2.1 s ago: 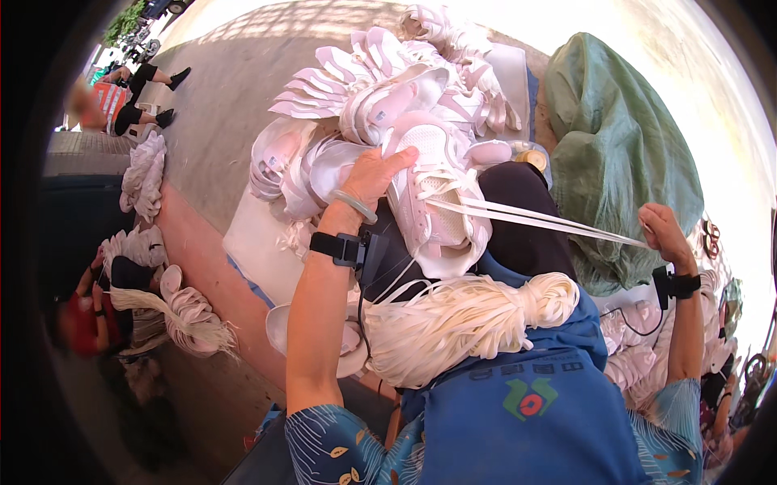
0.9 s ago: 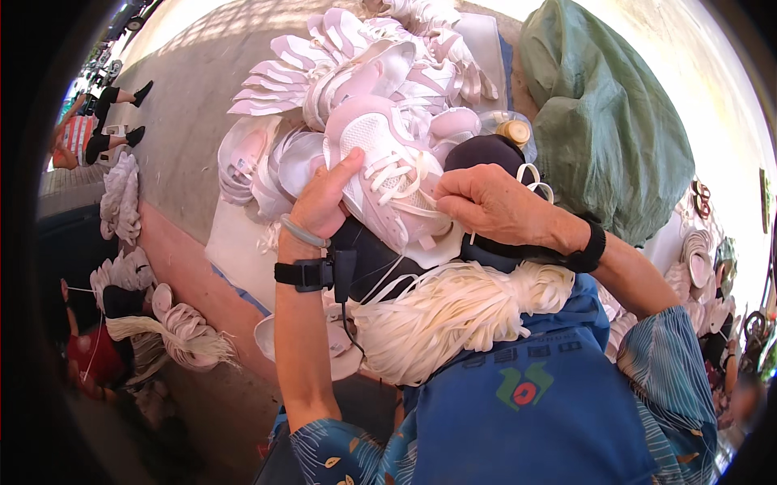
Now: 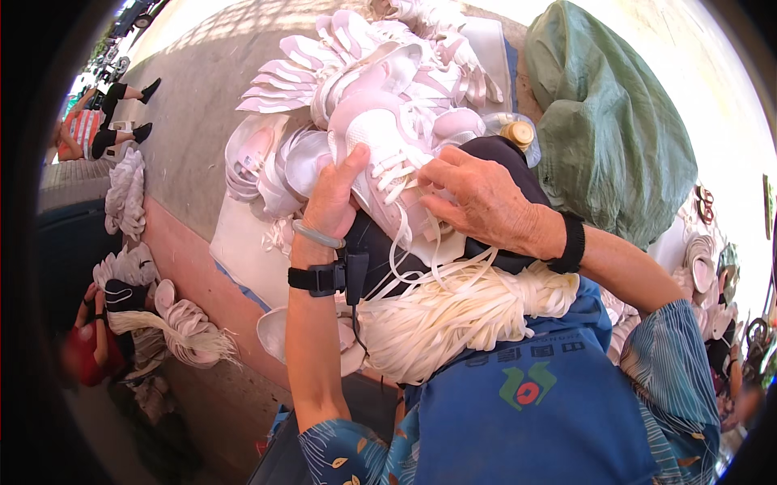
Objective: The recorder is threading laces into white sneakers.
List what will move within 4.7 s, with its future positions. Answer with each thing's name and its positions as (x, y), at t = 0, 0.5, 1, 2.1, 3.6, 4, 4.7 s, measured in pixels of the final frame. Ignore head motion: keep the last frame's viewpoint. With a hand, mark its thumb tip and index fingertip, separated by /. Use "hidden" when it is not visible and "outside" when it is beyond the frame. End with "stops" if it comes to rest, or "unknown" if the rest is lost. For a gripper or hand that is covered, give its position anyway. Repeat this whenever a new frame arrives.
white shoelace: (407, 188) (404, 191) (403, 188) (398, 187) (391, 181) (401, 189) (427, 200)
left hand: (362, 146)/(381, 140) (360, 148)/(378, 142) (388, 207)/(368, 198) (361, 205)/(358, 211) (374, 205)/(374, 202) (381, 203)/(376, 197) (391, 223)/(384, 241)
right hand: (433, 198)/(436, 187) (428, 192)/(434, 195) (438, 189)/(447, 183) (439, 203)/(447, 190) (419, 222)/(412, 217) (446, 237)/(444, 229) (491, 249)/(482, 238)

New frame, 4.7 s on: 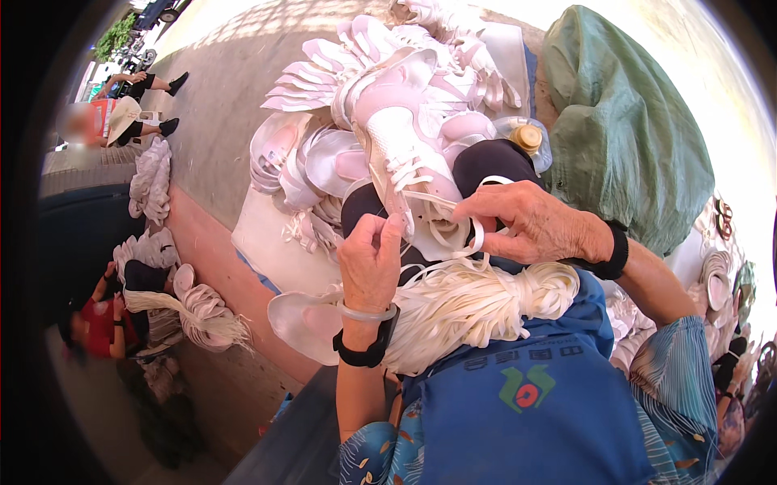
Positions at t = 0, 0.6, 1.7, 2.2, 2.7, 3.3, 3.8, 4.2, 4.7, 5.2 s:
white and pink sneaker upper: (404, 167) (400, 162) (402, 165) (383, 167) (452, 162) (442, 145) (445, 132) (447, 126) (416, 150) (386, 182)
white shoelace: (427, 198) (417, 182) (413, 184) (395, 188) (455, 182) hidden hidden (522, 213) (491, 204) (463, 227)
left hand: (394, 219)/(389, 236) (415, 219)/(434, 216) (413, 232)/(408, 201) (376, 209)/(399, 191) (428, 223)/(419, 187) (437, 206)/(415, 161) (432, 206)/(408, 175) (428, 192)/(413, 153) (355, 163)/(390, 142) (339, 199)/(364, 171)
right hand: (484, 246)/(477, 236) (452, 215)/(461, 190) (463, 222)/(460, 203) (437, 218)/(432, 189) (480, 226)/(485, 192) (511, 286)/(523, 282) (522, 294)/(527, 288) (563, 246)/(560, 245) (589, 241)/(579, 244) (587, 174)/(585, 164)

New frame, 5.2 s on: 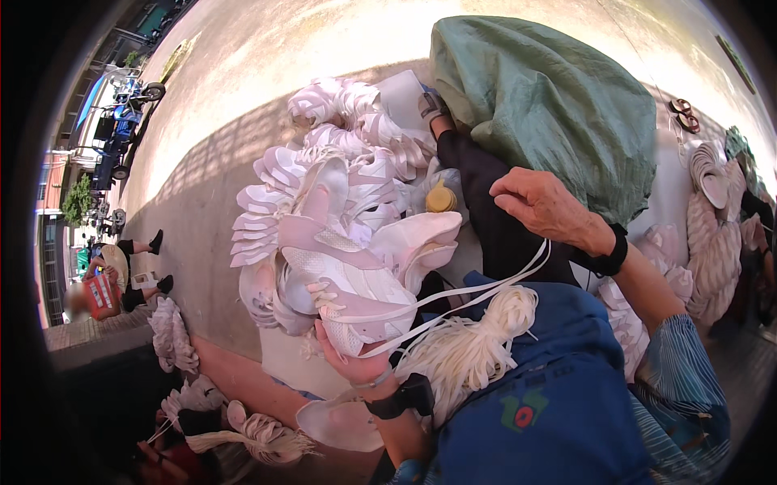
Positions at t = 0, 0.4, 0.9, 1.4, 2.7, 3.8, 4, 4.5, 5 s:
white and pink sneaker upper: (346, 297) (330, 320) (311, 296) (325, 242) (426, 229) (425, 225) stops
white shoelace: (425, 303) (416, 318) (407, 310) (395, 282) (426, 238) (429, 223) stops
stack of laced pink-white uppers: (410, 246) (378, 253) (363, 235) (368, 215) stops
left hand: (317, 327)/(326, 296) (327, 349)/(314, 329) (321, 336)/(298, 316) (282, 291)/(296, 255) (399, 261)/(424, 235) (414, 248)/(435, 229) (410, 252)/(435, 232) (417, 284)/(435, 272) (435, 275)/(441, 266)
right hand: (502, 208)/(498, 198) (391, 234)/(388, 216) (362, 206)/(366, 191) (408, 198)/(406, 171) (474, 229)/(447, 214) (459, 262)/(438, 228) (461, 261)/(437, 225) (462, 256)/(437, 218) (459, 256)/(445, 223)

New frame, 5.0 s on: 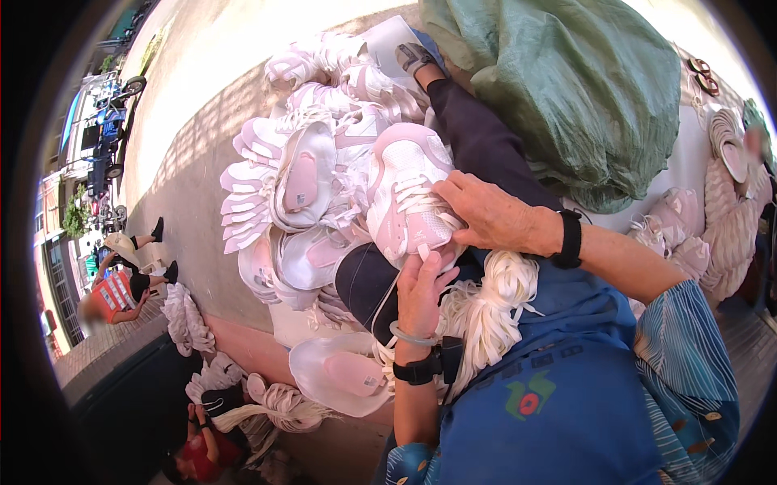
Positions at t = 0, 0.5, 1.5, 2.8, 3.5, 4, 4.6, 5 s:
white and pink sneaker upper: (413, 194) (410, 197) (407, 200) (402, 192) (403, 193) (394, 194) (406, 196) (399, 200)
white shoelace: (416, 194) (411, 197) (413, 202) (407, 197) (421, 248) (415, 256) (402, 206) (397, 197)
left hand: (433, 253)/(439, 239) (398, 241)/(417, 221) (410, 241)/(416, 214) (404, 243)/(421, 218) (382, 252)/(402, 225) (367, 246)/(390, 215) (388, 239)/(408, 212) (335, 343)/(354, 317)
right hand: (458, 230)/(441, 193) (449, 238)/(437, 199) (455, 224)/(444, 203) (446, 213)/(443, 205) (464, 266)/(460, 259) (459, 275)/(442, 261) (456, 249)/(419, 221) (447, 234)/(420, 213)

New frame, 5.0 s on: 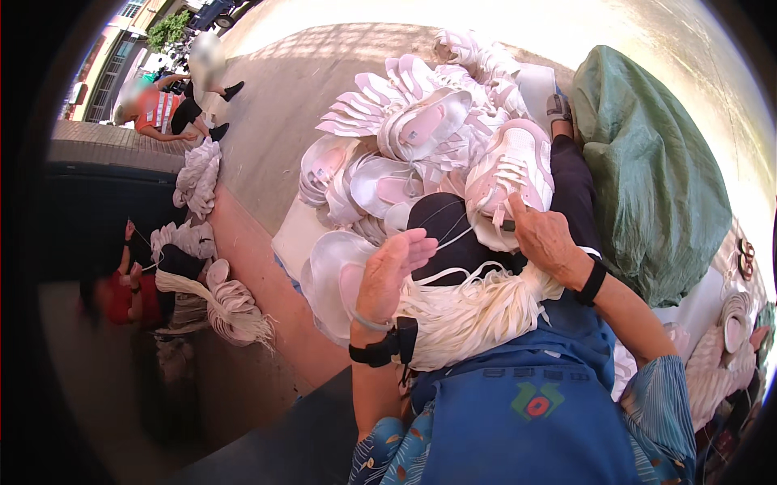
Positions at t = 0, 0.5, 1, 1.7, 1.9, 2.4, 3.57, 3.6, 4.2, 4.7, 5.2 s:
white and pink sneaker upper: (510, 179) (508, 183) (507, 182) (513, 176) (507, 177) (506, 181) (545, 187) (546, 188) (543, 188) (548, 172) (561, 154)
white shoelace: (510, 176) (513, 175) (511, 174) (521, 166) (513, 165) (505, 174) (559, 191) (559, 193) (556, 193) (563, 174) (571, 160)
stack of shoe uppers with pink insole: (336, 283) (336, 283) (352, 287) (381, 208) (442, 177) stops
left hand: (398, 238)/(421, 234) (327, 291)/(310, 291) (330, 299)/(327, 290) (345, 198)/(336, 189) (447, 213)/(444, 201) (472, 231)/(463, 228) (511, 228)/(494, 222) (509, 229)/(493, 221) (500, 235)/(474, 231) (518, 220)/(499, 218) (537, 192)/(527, 181)
right hand: (525, 226)/(518, 198) (519, 220)/(517, 208) (502, 235)/(496, 221) (526, 207)/(528, 201) (513, 205)/(512, 199) (497, 222)/(496, 217) (557, 235)/(558, 227) (555, 236)/(557, 228) (552, 237)/(553, 231) (561, 209)/(563, 206) (570, 200)/(571, 192)

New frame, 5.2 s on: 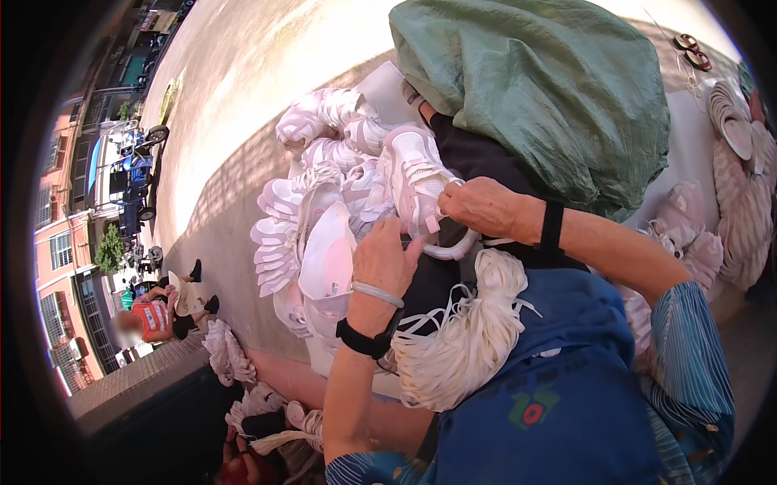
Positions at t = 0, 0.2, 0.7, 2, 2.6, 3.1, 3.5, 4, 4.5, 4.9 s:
white and pink sneaker upper: (415, 182) (411, 189) (414, 204) (412, 214) (418, 214) (408, 215) stops
white shoelace: (429, 177) (425, 181) (417, 195) (423, 216) (426, 217) (425, 227) (420, 224) (427, 236) (442, 237) (453, 264)
left hand: (419, 242)/(404, 241) (426, 233)/(400, 188) (412, 244)/(405, 210) (432, 274)/(399, 245) (435, 263)/(402, 237) (426, 265)/(391, 229) (428, 262)/(440, 270) (423, 252)/(430, 257) (416, 253)/(436, 252) (436, 254)/(444, 252)
right hand: (459, 212)/(453, 205) (454, 222)/(448, 215) (443, 222)/(441, 218) (453, 260)/(449, 251) (459, 258)/(450, 251) (457, 263)/(446, 256) (449, 250)/(441, 238) (452, 245)/(450, 234) (474, 236)/(465, 228) (481, 291)/(491, 293)

